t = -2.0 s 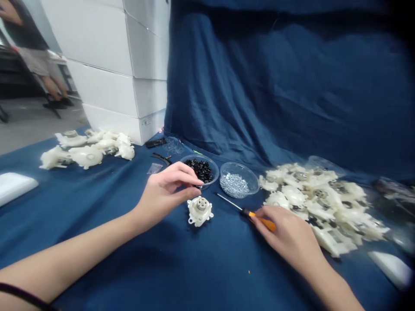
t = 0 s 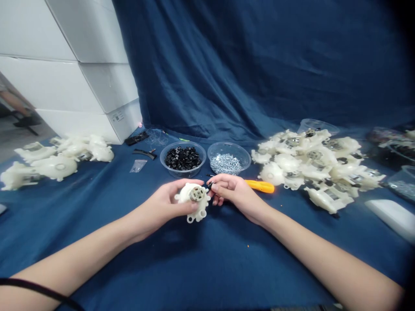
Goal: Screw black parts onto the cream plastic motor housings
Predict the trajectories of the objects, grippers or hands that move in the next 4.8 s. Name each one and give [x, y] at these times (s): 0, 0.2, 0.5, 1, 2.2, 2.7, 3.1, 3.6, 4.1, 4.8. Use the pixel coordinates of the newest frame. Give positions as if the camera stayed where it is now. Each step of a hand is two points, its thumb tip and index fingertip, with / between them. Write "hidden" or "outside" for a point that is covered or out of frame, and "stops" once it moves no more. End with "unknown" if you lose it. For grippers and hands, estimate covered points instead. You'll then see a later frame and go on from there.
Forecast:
cream plastic motor housing: [193, 201] [191, 196] [192, 200] [190, 203] [197, 210] [194, 205] [189, 210] [187, 223] [191, 226] [191, 225]
small black part with screw: [210, 185] [209, 187] [208, 189] [206, 192] [207, 191] [204, 190] [199, 193] [193, 201] stops
left hand: [202, 204]/[202, 182] [198, 196]/[200, 181] [199, 197]/[199, 184] [203, 206]/[197, 185] [200, 209]/[200, 203] [202, 205]/[208, 187] [202, 199]/[200, 195] [197, 210]/[192, 206] [199, 215]/[194, 208] [200, 214]/[198, 205]
right hand: [211, 186]/[207, 184] [210, 189]/[206, 186] [208, 192]/[205, 189] [208, 198]/[203, 193] [208, 199]/[206, 186] [204, 195]/[205, 194] [199, 201]/[200, 201] [196, 206]/[195, 206] [197, 208]/[199, 206] [197, 208]/[200, 207]

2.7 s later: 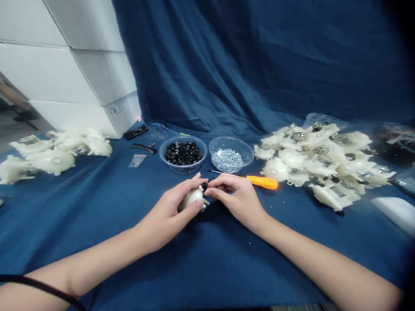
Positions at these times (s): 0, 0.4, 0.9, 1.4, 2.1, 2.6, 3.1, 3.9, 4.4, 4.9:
orange and black screwdriver: [248, 179] [248, 179] [248, 179] [248, 179] [248, 179] [248, 179] [252, 185] [256, 226] [256, 231] [257, 232]
cream plastic motor housing: [194, 201] [189, 206] [187, 220] [192, 222] [191, 222] [190, 222] [189, 220] [193, 217] stops
small black part with screw: [204, 186] [199, 189] [193, 197] [195, 199] [195, 199] [194, 198] stops
left hand: [203, 201]/[208, 183] [203, 195]/[201, 191] [197, 207]/[192, 202] [200, 211]/[195, 204] [200, 211]/[198, 201] [200, 207]/[193, 206] [199, 207]/[193, 205] [198, 206]/[192, 204] [198, 206]/[192, 204] [202, 205]/[192, 204]
right hand: [205, 191]/[205, 190] [199, 197]/[200, 197] [196, 203]/[195, 202] [197, 204]/[199, 202] [198, 204]/[201, 204] [204, 199]/[204, 197] [262, 191]/[262, 188] [261, 234]/[249, 216] [256, 243]/[254, 227] [261, 245]/[257, 231]

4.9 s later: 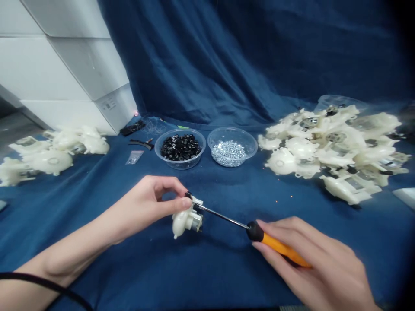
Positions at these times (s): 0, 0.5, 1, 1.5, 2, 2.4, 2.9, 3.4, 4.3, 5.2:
orange and black screwdriver: [258, 232] [256, 234] [253, 239] [254, 241] [254, 240] [258, 233] [257, 233] [257, 235] [269, 226] [266, 236]
left hand: [197, 205]/[188, 202] [196, 205]/[187, 203] [196, 205]/[187, 203] [196, 206]/[187, 204] [195, 208]/[189, 206] [191, 211]/[189, 205] [192, 208]/[189, 203] [194, 215]/[195, 202] [200, 238]/[203, 211] [199, 242]/[201, 215]
right hand: [262, 245]/[258, 230] [266, 239]/[254, 226] [256, 247]/[253, 239] [255, 249]/[251, 241] [253, 249]/[251, 236] [260, 242]/[257, 228] [264, 245]/[258, 229] [256, 244]/[253, 232] [274, 242]/[266, 222] [269, 250]/[262, 233]

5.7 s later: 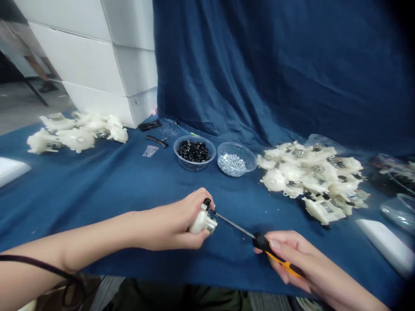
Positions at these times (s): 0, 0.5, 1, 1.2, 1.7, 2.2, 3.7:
orange and black screwdriver: [263, 244] [261, 236] [289, 230] [267, 216] [269, 208] stops
cream plastic motor housing: [203, 220] [202, 217] [198, 196] [201, 198] [191, 198] [190, 199] [197, 185]
small black part with screw: [207, 203] [205, 199] [201, 179] [213, 181] [213, 191] [210, 191] hidden
left hand: [208, 235]/[213, 214] [208, 234]/[212, 212] [209, 207]/[209, 180] [208, 189]/[208, 190] [203, 177]/[203, 189] [200, 179]/[195, 190] [200, 169]/[211, 175]
right hand: [261, 238]/[256, 262] [264, 240]/[264, 249] [288, 227]/[282, 241] [274, 224]/[273, 217] [209, 209]/[212, 186] [211, 193]/[207, 193] [270, 221]/[272, 218]

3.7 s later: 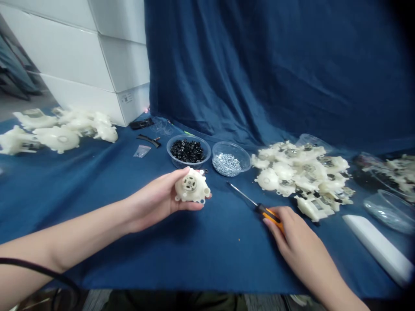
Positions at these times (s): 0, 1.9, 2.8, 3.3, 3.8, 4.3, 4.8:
orange and black screwdriver: [262, 210] [252, 246] [282, 243] [270, 223] stops
cream plastic motor housing: [192, 187] [195, 195] [187, 178] [173, 189] [179, 205] [181, 202] [182, 209]
small black part with screw: hidden [206, 178] [201, 181] [199, 182] [202, 198] [203, 195] [205, 200]
left hand: [194, 171]/[206, 177] [199, 199]/[204, 176] [192, 173]/[191, 162] [183, 174]/[193, 178] [194, 182]/[198, 188] [195, 180]/[196, 185] [196, 181]/[194, 182]
right hand: [265, 221]/[267, 218] [255, 247]/[235, 255] [275, 250]/[266, 231] [238, 207]/[238, 189] [200, 200]/[203, 201] [202, 200]/[200, 196] [203, 209]/[208, 207]

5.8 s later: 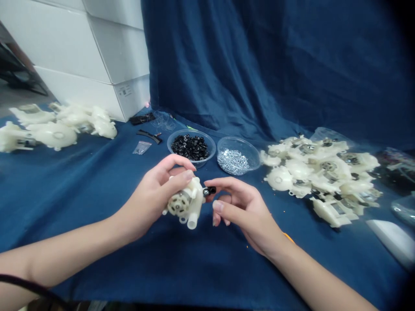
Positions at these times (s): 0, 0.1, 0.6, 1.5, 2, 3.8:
cream plastic motor housing: [185, 201] [184, 198] [188, 203] [180, 214] [187, 210] hidden
small black part with screw: [209, 191] [210, 189] [212, 192] [212, 206] [210, 197] hidden
left hand: [196, 174]/[193, 172] [197, 174]/[192, 170] [200, 179]/[199, 182] [198, 197]/[210, 197] [200, 181]/[202, 185] [54, 137]/[28, 135]
right hand: [211, 206]/[206, 186] [211, 206]/[206, 184] [210, 208]/[208, 184] [209, 218]/[205, 202] [208, 205]/[205, 196] unknown

